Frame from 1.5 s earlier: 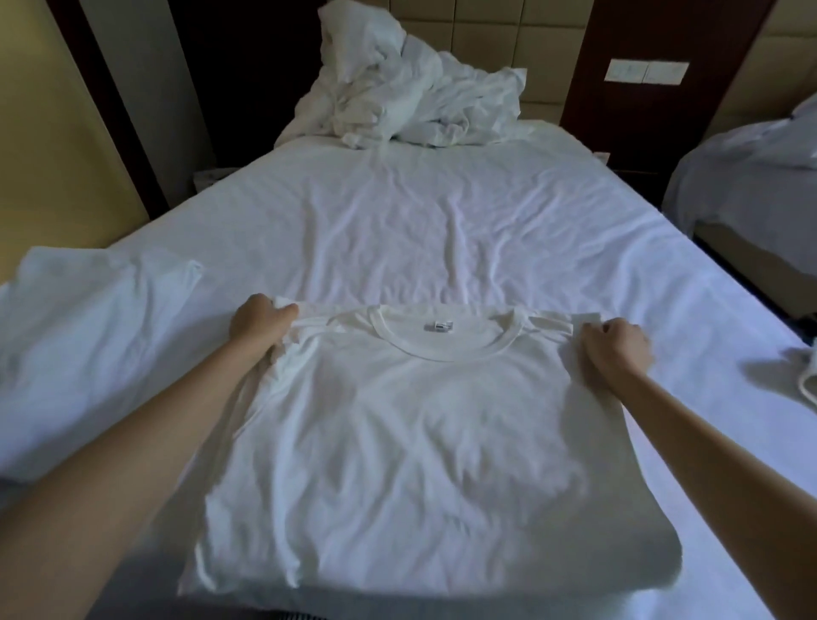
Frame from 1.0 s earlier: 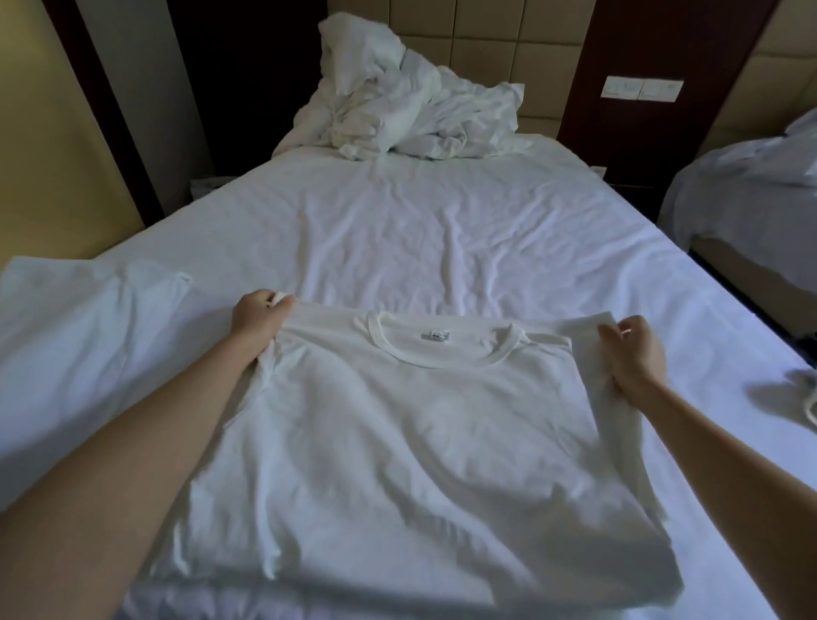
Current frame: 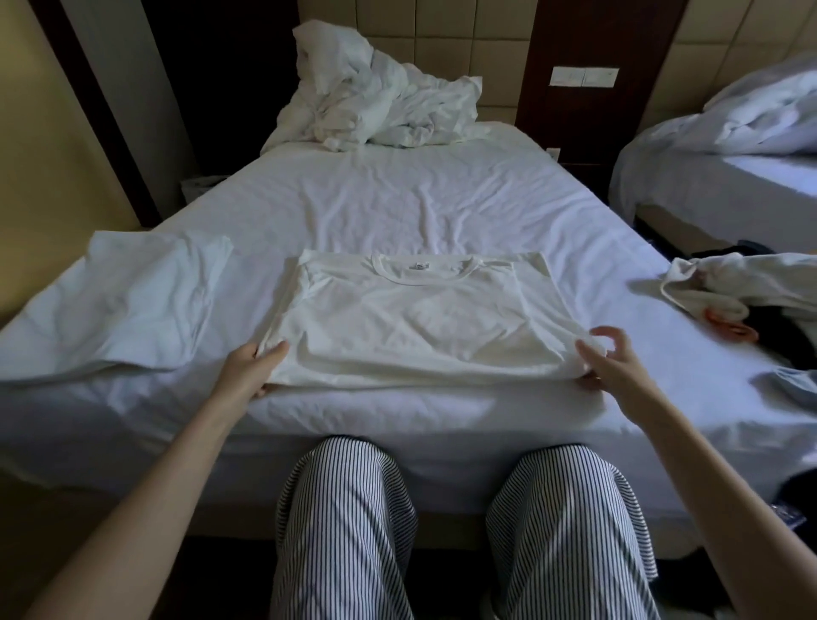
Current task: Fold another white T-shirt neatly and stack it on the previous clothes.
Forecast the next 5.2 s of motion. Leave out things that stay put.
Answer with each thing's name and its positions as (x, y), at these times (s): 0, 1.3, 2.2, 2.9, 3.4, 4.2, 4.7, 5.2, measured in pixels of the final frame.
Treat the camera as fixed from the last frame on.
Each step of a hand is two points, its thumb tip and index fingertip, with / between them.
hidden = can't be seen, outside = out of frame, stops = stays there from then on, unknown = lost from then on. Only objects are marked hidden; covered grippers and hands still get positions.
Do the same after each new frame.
plain white T-shirt: (424, 322) (420, 333) (517, 316) (514, 331) (508, 335) stops
left hand: (285, 344)/(283, 357) (263, 361)/(260, 365) (615, 392)/(594, 400) (436, 386)/(461, 357) (467, 267)/(468, 260) (478, 251)/(470, 241) (493, 298)/(486, 276) (501, 322)/(485, 311)
right hand: (575, 344)/(581, 342) (578, 388)/(584, 384) (584, 359)/(576, 389) (593, 391)/(588, 392) (548, 274)/(540, 269) (532, 240)/(533, 235) (514, 300)/(513, 284) (534, 318)/(548, 297)

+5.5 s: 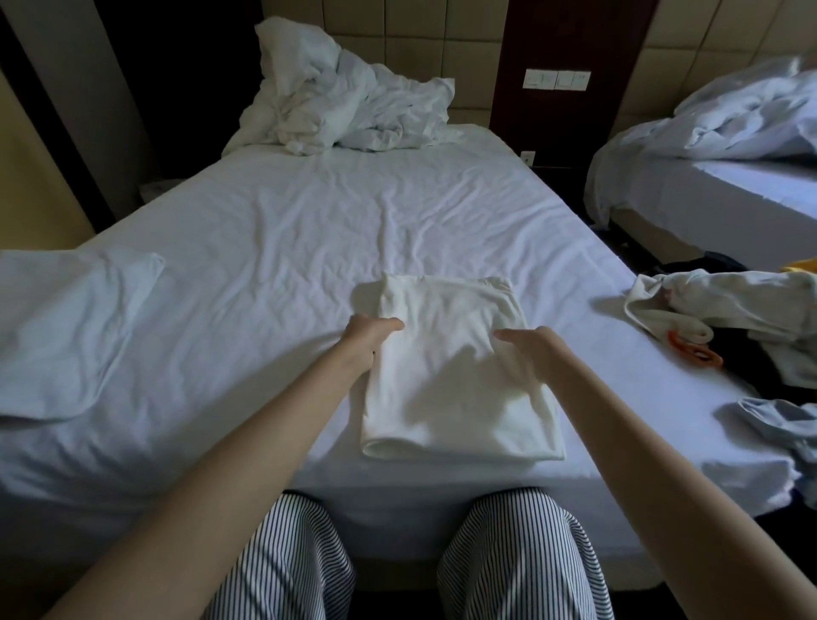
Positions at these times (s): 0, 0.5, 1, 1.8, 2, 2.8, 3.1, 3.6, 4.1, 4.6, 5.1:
plain white T-shirt: (456, 368) (453, 368) (329, 352) (70, 287) (69, 313) (56, 337) (89, 316) stops
left hand: (404, 327)/(391, 330) (380, 331)/(389, 329) (238, 296)/(252, 285) outside outside outside outside (26, 240)/(9, 249) (101, 262)/(69, 263) (1, 331)/(2, 310) (125, 342)/(139, 350)
right hand: (494, 332)/(514, 343) (495, 331)/(500, 344) (364, 291)/(359, 293) (85, 219)/(80, 191) (70, 288)/(78, 289) (21, 391)/(98, 352) outside/(1, 304) outside/(25, 341) outside/(28, 339) outside/(26, 345) (161, 348)/(161, 344)

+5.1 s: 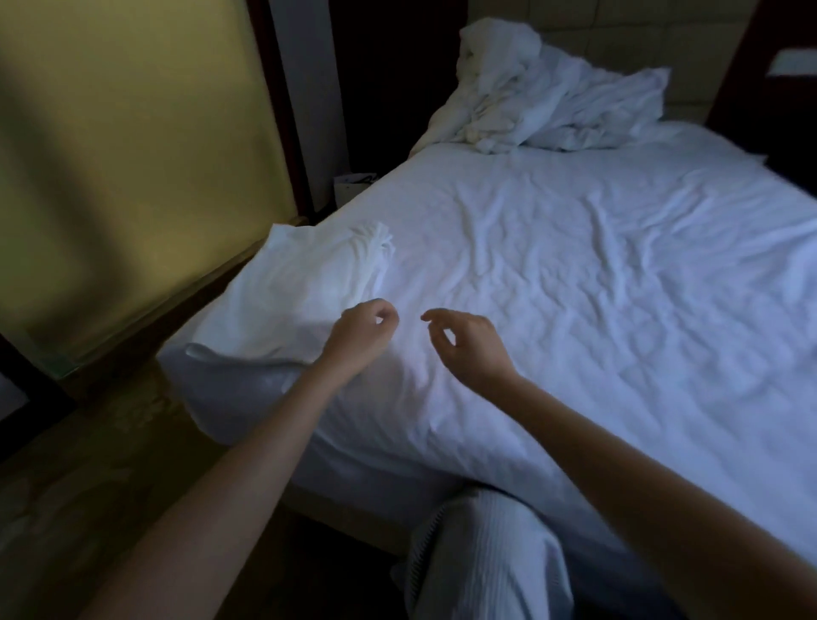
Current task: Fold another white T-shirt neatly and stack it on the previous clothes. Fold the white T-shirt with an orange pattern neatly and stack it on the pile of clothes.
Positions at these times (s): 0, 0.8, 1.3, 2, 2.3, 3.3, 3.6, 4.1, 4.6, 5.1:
patterned white shirt with orange trim: hidden outside outside outside outside outside outside outside (812, 438) outside
left hand: (392, 313)/(396, 322) outside outside (777, 363)/(789, 368) (624, 325)/(634, 318) (745, 373)/(717, 366) (669, 304)/(650, 313) (588, 341)/(582, 308) (627, 269)/(650, 271) (695, 176)/(713, 199)
right hand: (432, 325)/(424, 321) outside outside outside (799, 309)/(782, 297) outside (796, 383)/(748, 350) outside (759, 398)/(806, 375) (757, 327)/(697, 314)

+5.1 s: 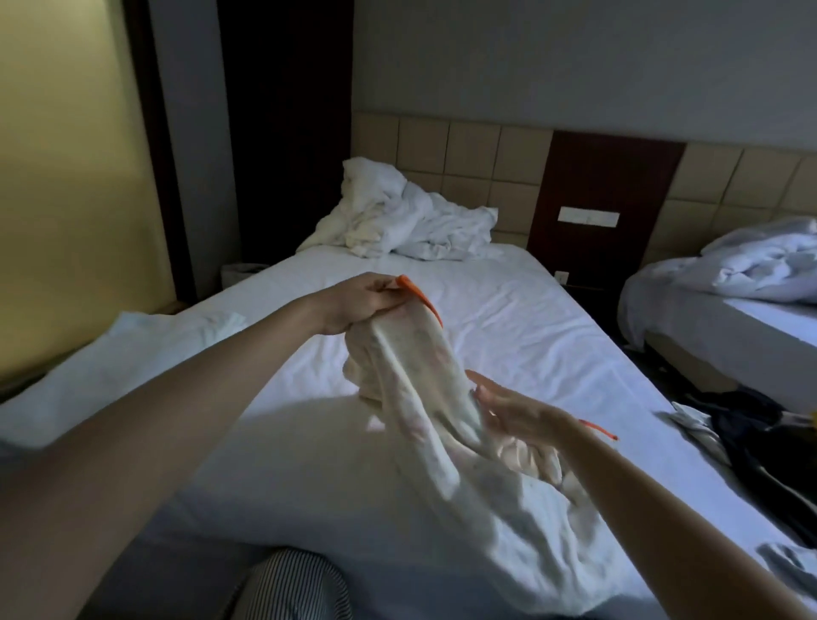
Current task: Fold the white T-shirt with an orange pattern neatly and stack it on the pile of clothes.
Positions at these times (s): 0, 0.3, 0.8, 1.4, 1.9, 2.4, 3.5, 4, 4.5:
patterned white shirt with orange trim: (472, 454) (456, 443) (472, 357) (474, 314) (452, 367) (451, 409) (451, 336) (449, 345) (450, 363)
left hand: (407, 295)/(413, 310) (372, 296)/(350, 313) (398, 226)/(400, 232) (400, 187)/(400, 180) (365, 299)/(358, 299) (360, 369)/(357, 370) (400, 367)/(387, 345) (398, 395)/(394, 380) (384, 407)/(385, 408)
right hand: (462, 391)/(455, 386) (452, 371)/(457, 368) (528, 278)/(528, 279) (557, 235)/(566, 223) (537, 357)/(552, 351) (544, 422)/(548, 406) (481, 377)/(490, 358) (493, 395)/(501, 370) (521, 433)/(519, 438)

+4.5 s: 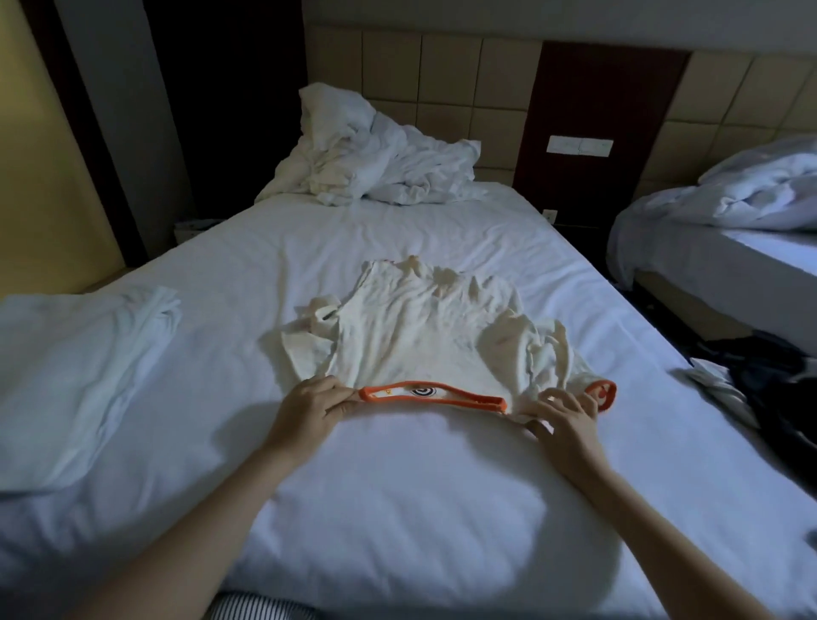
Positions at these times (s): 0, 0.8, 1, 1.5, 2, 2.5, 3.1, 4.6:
patterned white shirt with orange trim: (434, 336) (440, 387) (432, 385) (440, 373) (413, 379) (455, 379) (448, 379) (448, 379)
left hand: (354, 397)/(357, 396) (372, 491)/(367, 463) (312, 410)/(313, 411) (302, 338)/(301, 346) (204, 366)/(210, 344) (385, 311)/(395, 304) (368, 396)/(369, 396) (482, 352)/(485, 341)
right hand: (525, 417)/(521, 420) (524, 490)/(532, 492) (420, 486)/(424, 451) (306, 458)/(308, 417) (292, 483)/(282, 450) (296, 483)/(303, 442) (394, 431)/(397, 401) (412, 436)/(396, 427)

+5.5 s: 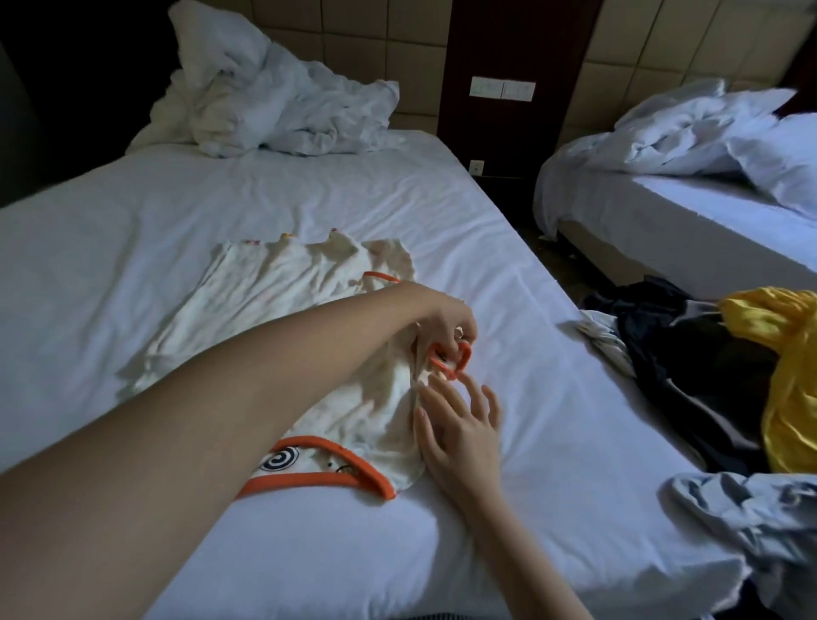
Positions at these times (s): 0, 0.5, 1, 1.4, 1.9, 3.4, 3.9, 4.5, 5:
patterned white shirt with orange trim: (325, 371) (286, 372) (286, 372) (284, 368) (309, 366) (283, 372) (282, 366) (207, 563) outside
left hand: (456, 355)/(454, 348) (278, 203)/(282, 204) (223, 310)/(211, 309) (199, 247)/(195, 231) (220, 300)/(213, 300) (131, 489)/(159, 448) (115, 488)/(135, 456) outside outside
right hand: (420, 406)/(417, 387) (414, 414)/(448, 373) (472, 432)/(442, 401) (465, 457)/(449, 449) (414, 382)/(413, 361) (387, 503)/(397, 437) (424, 470)/(413, 440) outside outside

